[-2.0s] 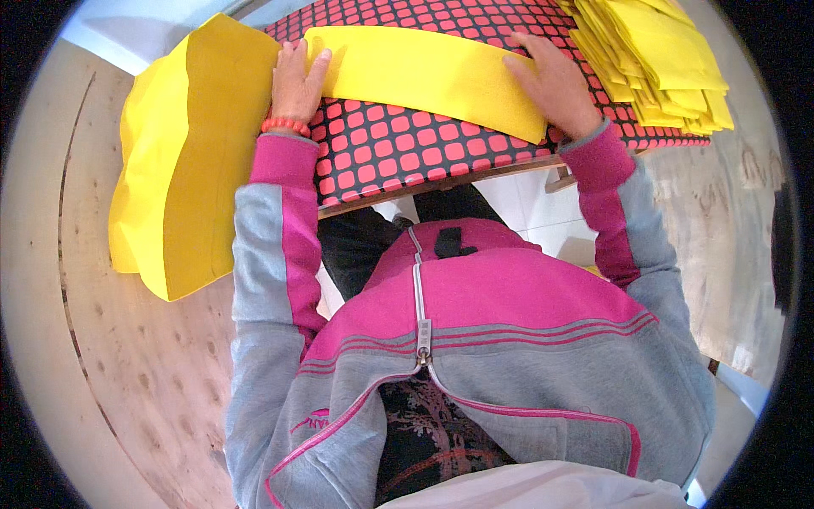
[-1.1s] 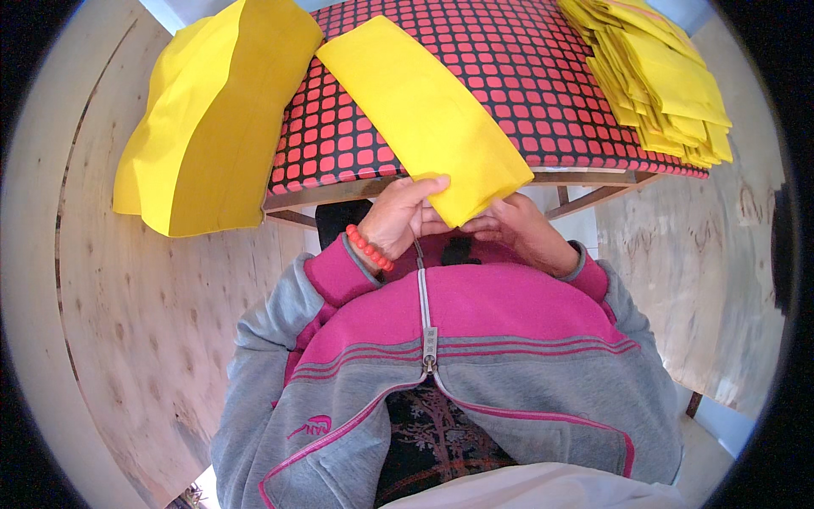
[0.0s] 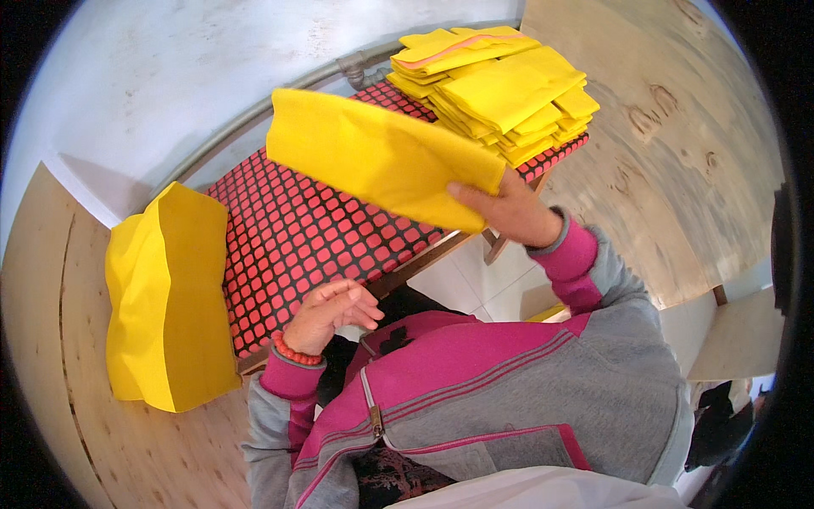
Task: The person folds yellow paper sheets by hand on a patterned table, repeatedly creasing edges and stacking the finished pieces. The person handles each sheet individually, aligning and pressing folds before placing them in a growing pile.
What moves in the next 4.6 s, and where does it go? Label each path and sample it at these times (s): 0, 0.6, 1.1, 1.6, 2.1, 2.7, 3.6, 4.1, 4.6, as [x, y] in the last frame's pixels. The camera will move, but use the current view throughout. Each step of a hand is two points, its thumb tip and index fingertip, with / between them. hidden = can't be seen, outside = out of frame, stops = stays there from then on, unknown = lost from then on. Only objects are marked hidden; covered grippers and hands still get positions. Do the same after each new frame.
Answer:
long folded yellow paper bundle: [382, 155] [517, 22] [532, 50] [546, 63] stops
folded yellow paper bundle: [511, 87] [511, 87] [511, 87] [511, 87] [511, 87] [489, 84] [487, 83] [478, 77] [492, 90]
left hand: [351, 287]/[369, 299] [302, 271]/[321, 276] [302, 274]/[320, 277] [301, 271]/[319, 275] [303, 271]/[319, 273] [304, 271]/[321, 271] [304, 264]/[320, 268] stops
right hand: [450, 189]/[434, 165] [562, 52]/[549, 52] [571, 71]/[557, 77] [586, 88]/[580, 94] [547, 117]/[550, 98] [530, 109]/[518, 90] [508, 111]/[504, 93] [500, 95]/[498, 83] [524, 140]/[531, 123]

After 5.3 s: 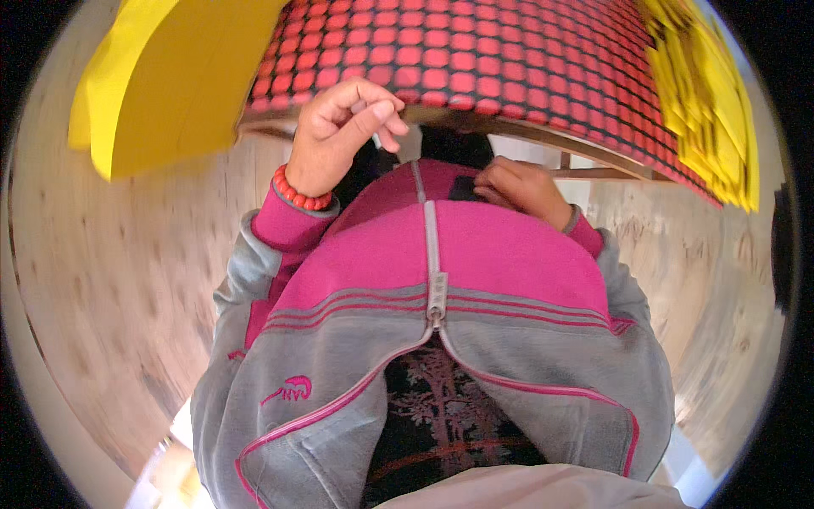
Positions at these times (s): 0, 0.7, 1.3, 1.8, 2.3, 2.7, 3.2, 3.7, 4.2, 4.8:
bunch of unfolded yellow sheets: [121, 64] [121, 64] [121, 64] [121, 64] [121, 64] [159, 41] [163, 52] [165, 48] [165, 45] [169, 42]
left hand: [380, 109]/[393, 110] [238, 234]/[246, 232] [217, 229]/[224, 225] [130, 265]/[136, 257] [53, 201]/[65, 173] [67, 213]/[75, 188] [82, 228]/[82, 201] [86, 199]/[81, 194] [82, 206]/[81, 196] [81, 191]/[77, 189]
right hand: [488, 187]/[489, 180] [351, 97]/[355, 88] [341, 100]/[345, 92] [363, 132]/[364, 123] [135, 211]/[113, 207] [103, 202]/[78, 212] [92, 188]/[84, 187] [95, 174]/[80, 168] stops

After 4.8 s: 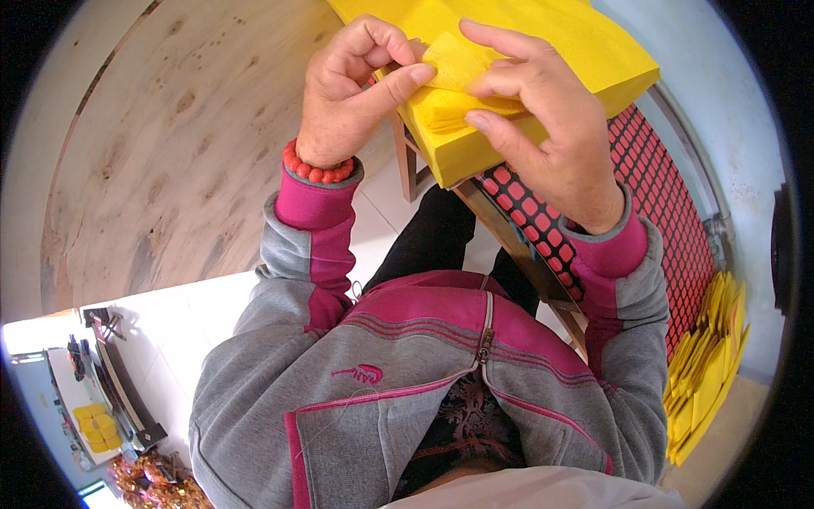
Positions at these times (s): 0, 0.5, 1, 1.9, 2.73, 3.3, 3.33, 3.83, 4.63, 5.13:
bunch of unfolded yellow sheets: [490, 46] [493, 46] [493, 47] [497, 51] [495, 47] [497, 50] [497, 50] [496, 68] [446, 110] [499, 45]
left hand: [421, 72]/[416, 63] [417, 90]/[427, 85] [419, 72]/[419, 60] [405, 102]/[435, 89] [426, 86]/[426, 87] [401, 75]/[407, 65] [403, 78]/[411, 69] [391, 88]/[418, 80] [381, 44]/[407, 31] [425, 80]/[452, 81]
right hand: [486, 109]/[492, 91] [486, 108]/[492, 95] [486, 110]/[487, 96] [485, 111]/[489, 99] [485, 104]/[496, 80] [479, 116]/[484, 100] [479, 116]/[484, 101] [481, 119]/[499, 98] [533, 231]/[544, 219] [534, 238]/[551, 223]

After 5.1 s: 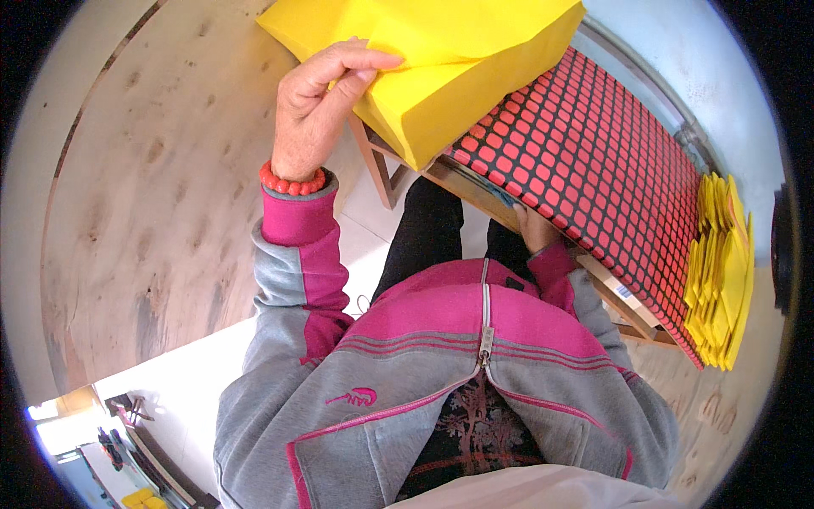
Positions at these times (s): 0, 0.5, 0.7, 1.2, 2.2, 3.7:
bunch of unfolded yellow sheets: [426, 25] [420, 21] [416, 23] [413, 29] [412, 32] [414, 37]
left hand: [366, 71]/[391, 65] [362, 71]/[393, 67] [358, 73]/[392, 69] [354, 79]/[390, 72] [360, 67]/[353, 56] [367, 79]/[373, 70]
right hand: [516, 201]/[528, 183] [507, 152]/[515, 130] [448, 97]/[433, 70] [438, 99]/[423, 78] [433, 71]/[429, 55] [433, 78]/[433, 56]

